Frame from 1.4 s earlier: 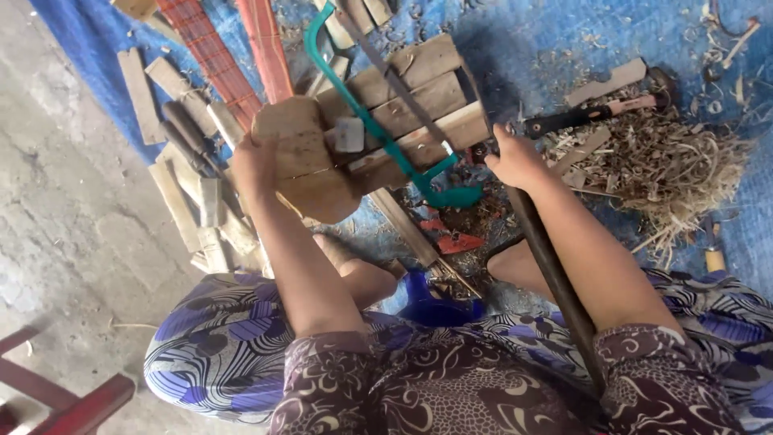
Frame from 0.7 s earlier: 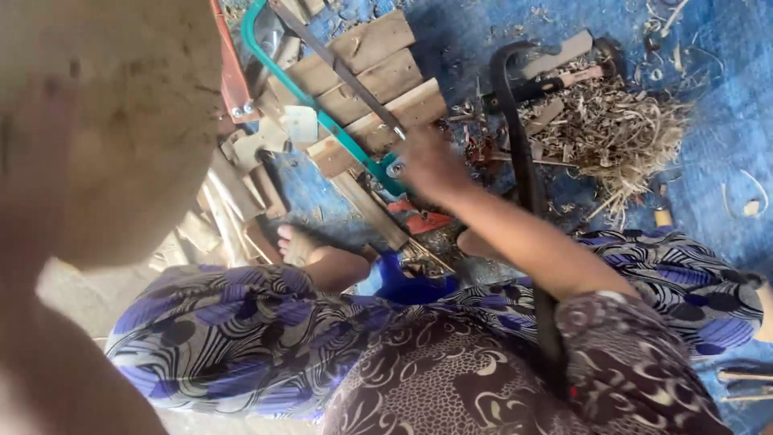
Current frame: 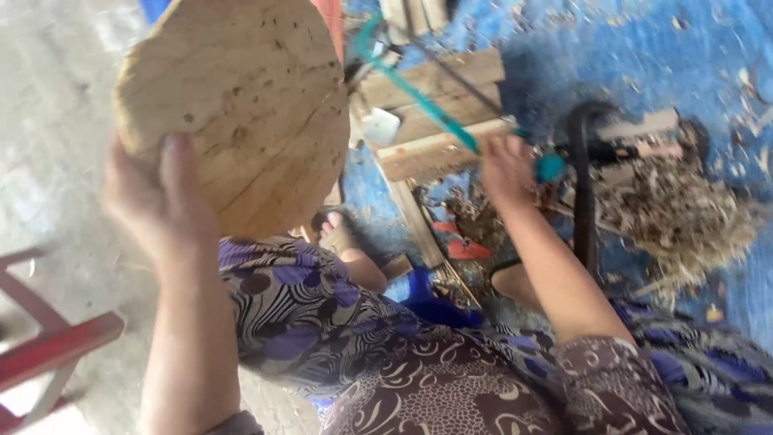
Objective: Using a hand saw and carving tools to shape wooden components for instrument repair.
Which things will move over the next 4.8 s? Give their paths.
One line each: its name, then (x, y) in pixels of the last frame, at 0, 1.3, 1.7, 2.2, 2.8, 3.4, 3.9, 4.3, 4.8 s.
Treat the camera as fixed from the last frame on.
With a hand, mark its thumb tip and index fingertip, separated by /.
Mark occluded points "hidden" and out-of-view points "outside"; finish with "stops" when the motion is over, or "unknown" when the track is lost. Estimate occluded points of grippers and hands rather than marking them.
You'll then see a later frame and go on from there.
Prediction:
round wooden board: (236, 115) (192, 121) (202, 125) (229, 113) (248, 116) (320, 131) (393, 140) (401, 140) (419, 146)
teal hacksaw: (449, 103) (516, 111) stops
claw hammer: (634, 150) (608, 131) (623, 162) (706, 127) (546, 114) (553, 123) stops
small gray square of sandpaper: (380, 126) (380, 126) (380, 126) (380, 126) (380, 126) (401, 127) (394, 136) (411, 137) (412, 118)
left hand: (178, 143)/(155, 118) (136, 142)/(118, 108) (146, 124)/(129, 97) (176, 118)/(147, 85) (195, 136)/(166, 98) (280, 128)/(264, 115) (377, 124)/(368, 117) (385, 106)/(375, 100) (398, 145)/(383, 130)
right hand: (485, 152)/(486, 140) (601, 157)/(597, 131) (594, 170)/(591, 156) (689, 125)/(695, 127) (544, 153)/(529, 143) (414, 120)/(410, 118) (394, 155)/(391, 128) (406, 145)/(402, 132) (409, 130)/(404, 108)

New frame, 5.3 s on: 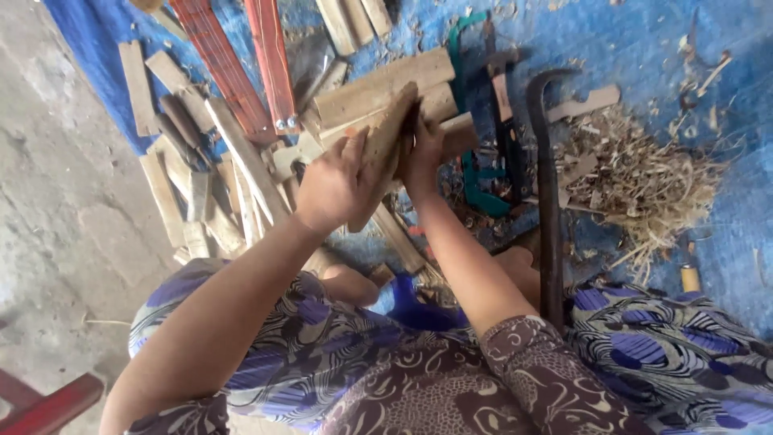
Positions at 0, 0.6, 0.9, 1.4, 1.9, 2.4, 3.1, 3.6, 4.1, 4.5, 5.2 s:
round wooden board: (380, 155) (368, 147) (378, 147) (380, 148) (377, 139) (368, 144) (379, 143) (383, 137) (381, 112) (379, 120) (376, 125)
long-handled hooked knife: (550, 208) (550, 208) (550, 208) (532, 220) (460, 214) (453, 220) (456, 225) (474, 231) (477, 217) (460, 224) (458, 222)
small gray square of sandpaper: (411, 121) (411, 137) (440, 157) stops
left hand: (366, 163)/(363, 125) (353, 154)/(335, 128) (361, 141)/(358, 111) (378, 131)/(376, 113) (386, 142)/(377, 125) (363, 135)/(360, 115) (384, 136)/(385, 118) (372, 138)/(373, 117) (367, 102)/(363, 64) (347, 62)/(343, 57) (340, 70)/(339, 50)
right hand: (405, 127)/(408, 104) (426, 138)/(422, 125) (481, 126)/(487, 111) (510, 162)/(520, 160) (433, 200)/(444, 168) (428, 206)/(436, 183) (431, 195)/(447, 171) (448, 195)/(464, 176) (455, 200)/(451, 182) (440, 207)/(438, 205) (440, 205)/(443, 201)

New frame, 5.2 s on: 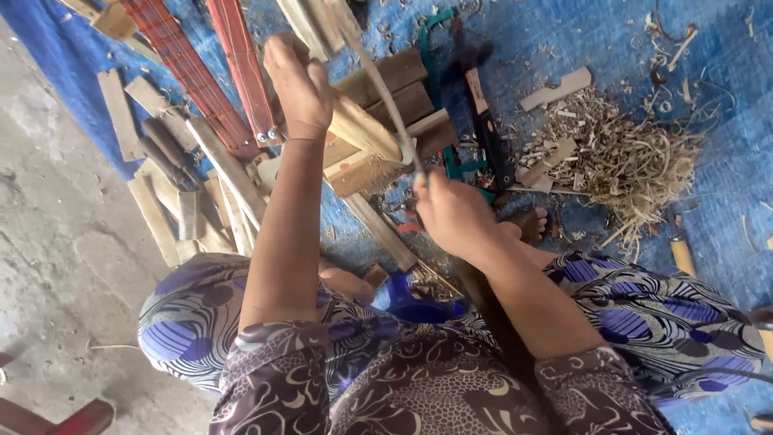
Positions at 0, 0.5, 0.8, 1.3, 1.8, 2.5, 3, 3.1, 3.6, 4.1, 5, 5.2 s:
round wooden board: (350, 121) (346, 116) (345, 118) (345, 117) (335, 116) (337, 109) (337, 118) (333, 109) (333, 111) (335, 116) (327, 108) (329, 106)
long-handled hooked knife: (437, 205) (431, 209) (437, 197) (434, 199) (427, 207) (425, 207) (426, 211) (422, 206) (425, 211) (428, 212) (420, 208) (430, 199)
left hand: (310, 71)/(306, 51) (307, 71)/(306, 52) (306, 70)/(302, 51) (301, 67)/(299, 48) (306, 60)/(299, 63) (300, 66)/(296, 58) (299, 68)/(296, 60) (299, 68)/(296, 60) (296, 63)/(292, 56) (292, 65)/(291, 55) stops
right hand: (419, 192)/(422, 188) (411, 192)/(422, 200) (421, 191)/(424, 189) (419, 195)/(421, 193) (407, 193)/(411, 195) (413, 194)/(420, 200) (406, 197)/(412, 198) (406, 199)/(407, 199) (401, 192)/(404, 198) (406, 192)/(404, 198) (399, 194)/(407, 203) (416, 203)/(416, 206)

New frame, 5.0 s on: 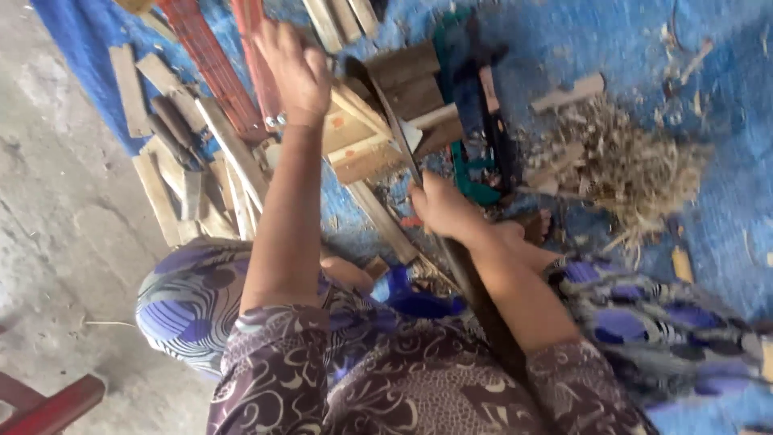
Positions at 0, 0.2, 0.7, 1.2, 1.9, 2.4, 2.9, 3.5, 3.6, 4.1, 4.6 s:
round wooden board: (347, 103) (348, 101) (346, 102) (315, 109) (367, 126) (363, 128) (366, 107) (348, 88) (349, 82) (356, 108) (344, 105)
long-handled hooked knife: (432, 208) (445, 200) (443, 204) (428, 214) (467, 195) (451, 191) (461, 190) (433, 207) (430, 207) (438, 208) (443, 208)
left hand: (311, 58)/(311, 48) (311, 55)/(309, 46) (318, 65)/(302, 42) (258, 65)/(268, 64) (355, 118)/(364, 103) (364, 118)/(358, 118) (366, 108)/(367, 107) (343, 57)/(298, 10) (328, 59)/(284, 10) (330, 59)/(301, 19) (298, 42)/(281, 16)
right hand: (412, 193)/(419, 202) (431, 202)/(430, 206) (426, 189)/(427, 188) (412, 201)/(413, 204) (450, 175)/(449, 151) (435, 172)/(444, 156) (435, 171)/(438, 163) (414, 193)/(413, 191) (414, 195)/(413, 191) (418, 199)/(413, 191) (417, 196)/(415, 198)

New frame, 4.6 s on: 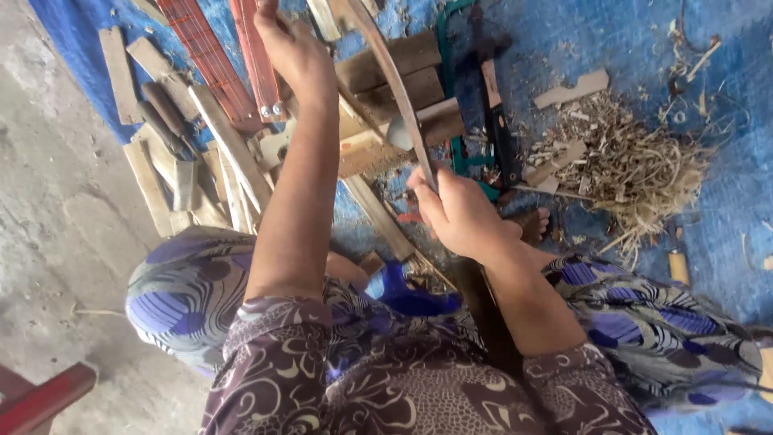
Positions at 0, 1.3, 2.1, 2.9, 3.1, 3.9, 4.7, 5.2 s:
round wooden board: (341, 91) (374, 99) (364, 100) (372, 102) (378, 104) (372, 97) (369, 101) (369, 95)
long-handled hooked knife: (440, 199) (429, 164) (439, 170) (434, 186) (427, 191) (441, 174) stops
left hand: (294, 21)/outside (360, 113)/(353, 67) (356, 92)/(358, 69) (361, 97)/(366, 79) (374, 99)/(369, 97) (367, 96)/(363, 75) (361, 95)/(359, 74) (355, 92)/(360, 71)
right hand: (414, 186)/(412, 188) (417, 139)/(426, 147) (428, 147)/(438, 135) (422, 176)/(430, 156) (419, 184)/(425, 164) (432, 160)/(436, 151) (426, 156)/(426, 147) (422, 155)/(423, 143)

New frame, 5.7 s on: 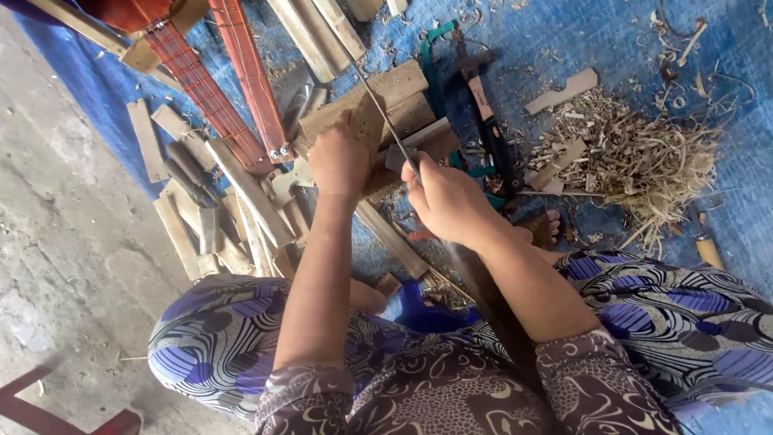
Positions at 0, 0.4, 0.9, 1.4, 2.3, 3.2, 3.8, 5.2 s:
round wooden board: (360, 135) (362, 132) (350, 141) (354, 136) (355, 145) (354, 152) (335, 155) (365, 149)
long-handled hooked knife: (430, 196) (432, 194) (434, 198) (432, 196) (426, 201) (432, 199) (438, 210) (437, 205)
left hand: (350, 133)/(349, 113) (354, 135)/(352, 116) (340, 133)/(337, 118) (345, 129)/(348, 113) (342, 134)/(344, 120) (352, 147)/(348, 135) (347, 143)/(348, 130) (359, 153)/(352, 107)
right hand: (410, 178)/(413, 163) (412, 180)/(414, 167) (414, 182)/(419, 170) (414, 184)/(416, 163) (405, 187)/(413, 168) (420, 184)/(423, 179) (413, 196)/(421, 192) (419, 192)/(414, 186)

